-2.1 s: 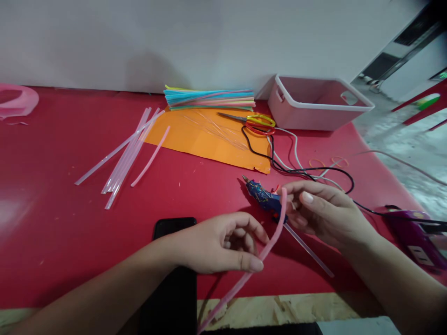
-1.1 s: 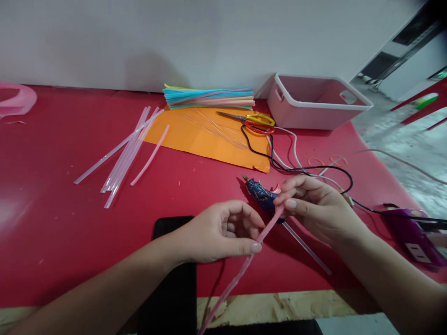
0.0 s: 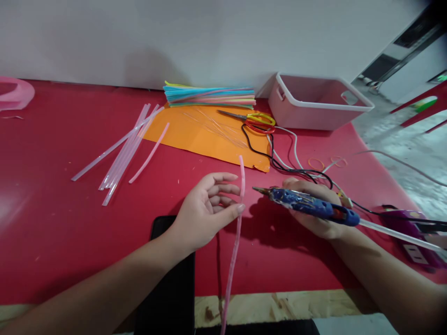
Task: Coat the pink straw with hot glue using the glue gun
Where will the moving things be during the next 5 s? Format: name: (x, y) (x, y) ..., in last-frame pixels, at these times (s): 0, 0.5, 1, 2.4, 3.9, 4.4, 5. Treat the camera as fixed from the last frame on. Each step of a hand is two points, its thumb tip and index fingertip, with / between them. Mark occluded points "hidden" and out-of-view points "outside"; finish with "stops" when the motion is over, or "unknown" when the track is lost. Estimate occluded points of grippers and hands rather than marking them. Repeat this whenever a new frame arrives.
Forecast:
long pink straw: (237, 244) (236, 245) (238, 246) (242, 249) (248, 249) (247, 247) (243, 247)
blue hot glue gun: (311, 205) (298, 214) (297, 216) (300, 212) (305, 211) (301, 210) (305, 212)
left hand: (247, 206)/(233, 183) (246, 210)/(245, 183) (251, 215)/(250, 186) (253, 223)/(255, 193) (257, 224)/(253, 188) (255, 223)/(252, 183) (254, 235)/(250, 179)
right hand: (288, 207)/(288, 208) (283, 221)/(281, 213) (280, 221)/(279, 215) (283, 217)/(283, 212) (286, 214)/(284, 214) (285, 217)/(283, 214) (294, 218)/(288, 217)

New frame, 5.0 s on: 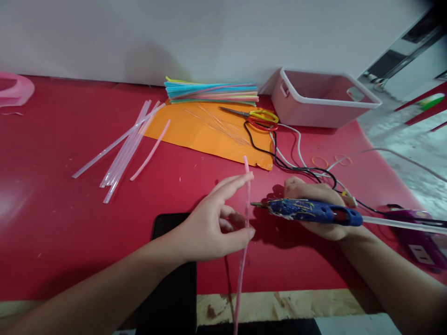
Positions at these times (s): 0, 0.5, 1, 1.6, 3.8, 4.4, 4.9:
blue hot glue gun: (310, 211) (309, 219) (304, 221) (306, 218) (325, 210) (303, 222) (303, 223)
right hand: (299, 217)/(292, 216) (305, 230)/(290, 220) (300, 232)/(286, 221) (301, 228)/(287, 220) (292, 206)/(297, 205) (295, 231)/(282, 222) (295, 232)/(282, 223)

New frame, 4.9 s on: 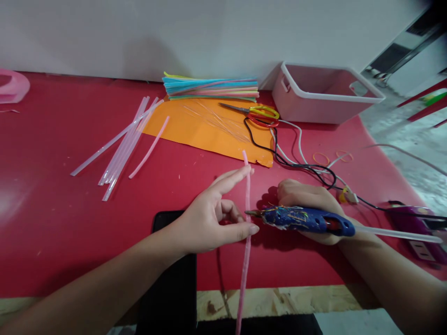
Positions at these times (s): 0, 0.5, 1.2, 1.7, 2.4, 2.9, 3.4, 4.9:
left hand: (262, 232)/(248, 168) (263, 236)/(248, 169) (260, 237)/(251, 169) (260, 236)/(249, 170) (258, 239)/(249, 169) (260, 240)/(251, 167) (258, 243)/(257, 167) (263, 247)/(260, 170)

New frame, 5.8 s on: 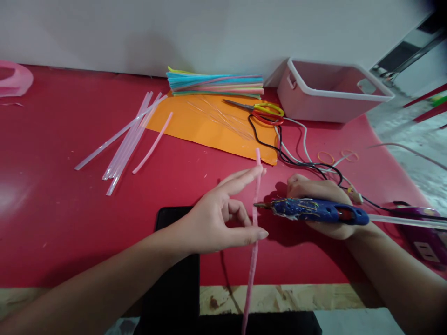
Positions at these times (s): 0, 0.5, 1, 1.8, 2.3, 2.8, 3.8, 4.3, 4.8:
blue hot glue gun: (314, 210) (313, 208) (331, 210) (324, 213) (315, 216) (315, 217) (316, 213) stops
left hand: (265, 244)/(263, 166) (264, 243)/(261, 165) (266, 234)/(254, 158) (266, 239)/(255, 160) (268, 240)/(256, 165) (266, 243)/(258, 164) (266, 250)/(258, 170) (268, 250)/(259, 170) (270, 252)/(261, 170)
right hand: (304, 219)/(295, 213) (297, 217)/(294, 212) (305, 209)/(302, 209) (301, 212)/(300, 212) (299, 219)/(295, 215) (299, 220)/(294, 216) (296, 217)/(296, 216) stops

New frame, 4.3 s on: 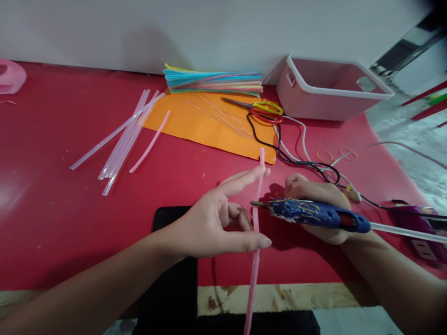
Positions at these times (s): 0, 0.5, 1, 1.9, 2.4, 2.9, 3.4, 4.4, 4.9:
long pink straw: (256, 242) (258, 242) (257, 242) (257, 242) (256, 242) (254, 241) (191, 237) (211, 235) (216, 242)
blue hot glue gun: (312, 213) (313, 212) (314, 212) (325, 218) (318, 211) (295, 197) (280, 188) (269, 191) (269, 194)
left hand: (267, 251)/(258, 169) (269, 252)/(259, 169) (269, 253)/(259, 170) (269, 249)/(260, 167) (268, 250)/(260, 167) (264, 241)/(258, 163) (214, 155)/(243, 152) (234, 176)/(246, 154) (248, 187)/(251, 163)

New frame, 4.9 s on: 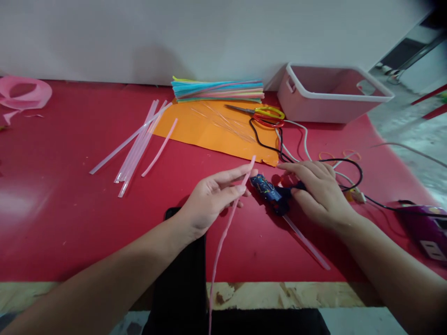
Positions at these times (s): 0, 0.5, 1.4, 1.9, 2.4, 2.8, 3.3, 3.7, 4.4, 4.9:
long pink straw: (223, 238) (226, 247) (238, 248) (240, 242) (239, 229) (250, 230) (256, 234) (257, 236) (254, 227) (256, 232)
blue hot glue gun: (272, 195) (276, 196) (276, 196) (272, 191) (330, 187) (308, 201) (313, 204) (311, 206) (326, 177) (314, 208)
left hand: (251, 188)/(253, 166) (261, 207)/(257, 172) (263, 205)/(261, 198) (260, 201)/(262, 189) (249, 192)/(252, 172) (258, 203)/(259, 177) (268, 215)/(266, 182) (269, 217)/(267, 181) (261, 206)/(256, 167) (265, 211)/(260, 177)
right hand: (293, 187)/(276, 171) (274, 166)/(272, 179) (273, 157)/(269, 165) (293, 196)/(271, 179) (303, 192)/(305, 192) (291, 205)/(289, 203) (293, 205)/(293, 207) (290, 209)/(291, 209) (308, 181)/(307, 180) (297, 208)/(291, 202)

